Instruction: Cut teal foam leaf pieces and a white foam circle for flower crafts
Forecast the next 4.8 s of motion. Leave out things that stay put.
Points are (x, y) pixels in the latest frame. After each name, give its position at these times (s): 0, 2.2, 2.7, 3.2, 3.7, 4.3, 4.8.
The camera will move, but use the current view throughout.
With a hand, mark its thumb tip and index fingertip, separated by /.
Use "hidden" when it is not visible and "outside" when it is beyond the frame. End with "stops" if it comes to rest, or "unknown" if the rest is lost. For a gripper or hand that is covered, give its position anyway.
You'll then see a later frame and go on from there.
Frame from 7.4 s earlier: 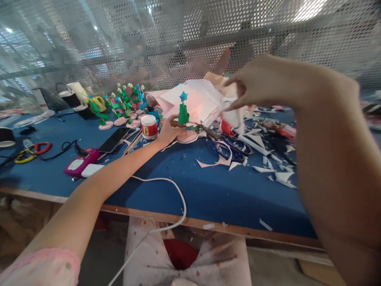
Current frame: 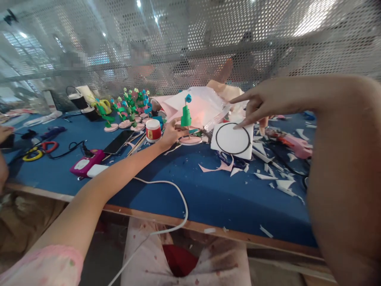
green foam tree with blue star on a pink base: (187, 119) (193, 130) stops
white foam square with black circle: (233, 139) (251, 121) (244, 136) (238, 148) (241, 147) (244, 148) (245, 149)
left hand: (193, 132)/(187, 120) (197, 142)/(195, 129) (198, 144)/(196, 134) (199, 147)/(195, 138) (199, 148)/(196, 142) stops
right hand: (238, 124)/(230, 106) (247, 114)/(248, 99) unknown

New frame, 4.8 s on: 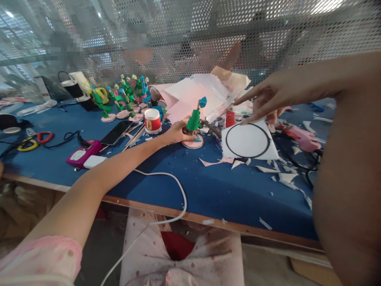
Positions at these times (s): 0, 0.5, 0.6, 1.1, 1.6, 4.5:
green foam tree with blue star on a pink base: (193, 122) (198, 114) (194, 106) (139, 68) (134, 88) (146, 104)
white foam square with black circle: (248, 141) (250, 139) (244, 133) (188, 146) stops
left hand: (198, 140)/(197, 134) (199, 133)/(197, 123) (198, 124)/(195, 115) (147, 88)/(141, 83) (137, 100)/(135, 98) (150, 114)/(146, 109)
right hand: (242, 120)/(234, 107) (244, 116)/(239, 99) (240, 113)/(236, 102) (197, 108)/(199, 97) (159, 103)/(159, 95) (183, 72)/(187, 69)

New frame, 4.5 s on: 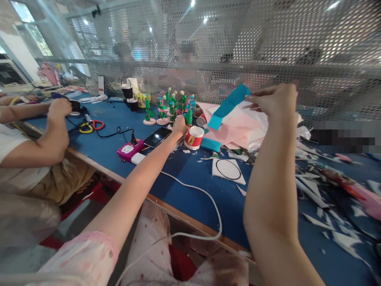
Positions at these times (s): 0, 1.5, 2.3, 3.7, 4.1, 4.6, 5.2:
green foam tree with blue star on a pink base: (189, 117) (180, 110) stops
teal foam strip: (229, 106) (249, 101) (238, 104) (251, 103) (266, 95) (266, 93) (264, 90)
left hand: (189, 126)/(186, 121) (236, 125)/(234, 118) (240, 112)/(241, 108) (258, 112)/(256, 111) (255, 111)/(269, 97) (254, 105)/(253, 94) (262, 96)/(257, 90)
right hand: (244, 100)/(247, 97) (273, 89)/(273, 88) (262, 92)/(259, 88) unknown

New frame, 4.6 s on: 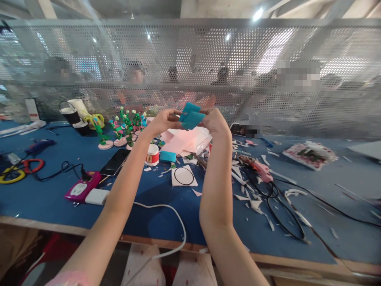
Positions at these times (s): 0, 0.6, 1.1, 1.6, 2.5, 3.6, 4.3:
teal foam strip: (191, 116) (189, 115) (189, 121) (199, 146) (194, 160) (189, 146) (190, 140)
blue-handled scissors: (202, 162) (202, 162) (202, 162) (202, 162) (202, 162) (202, 162) (213, 166)
left hand: (185, 126)/(184, 116) (188, 120)/(185, 113) (186, 124)/(185, 115) (195, 142)/(198, 138) (195, 157)/(188, 148) (193, 155)/(189, 141) (194, 151)/(185, 136)
right hand: (186, 114)/(188, 114) (185, 110)/(188, 113) (190, 110)/(197, 114) (200, 144)/(211, 150) (199, 164)/(202, 172) (213, 179)/(223, 169) (206, 167)/(211, 168)

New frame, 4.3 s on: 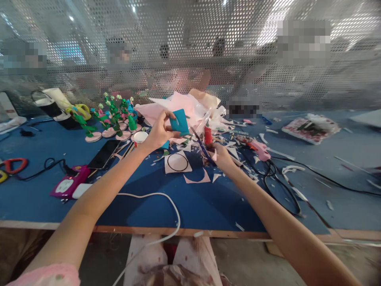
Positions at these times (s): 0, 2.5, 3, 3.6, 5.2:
left hand: (185, 135)/(174, 119) (184, 133)/(184, 107) (187, 133)/(186, 112) (188, 133)/(186, 108) (190, 137)/(185, 124)
right hand: (199, 151)/(204, 151) (190, 154)/(192, 157) stops

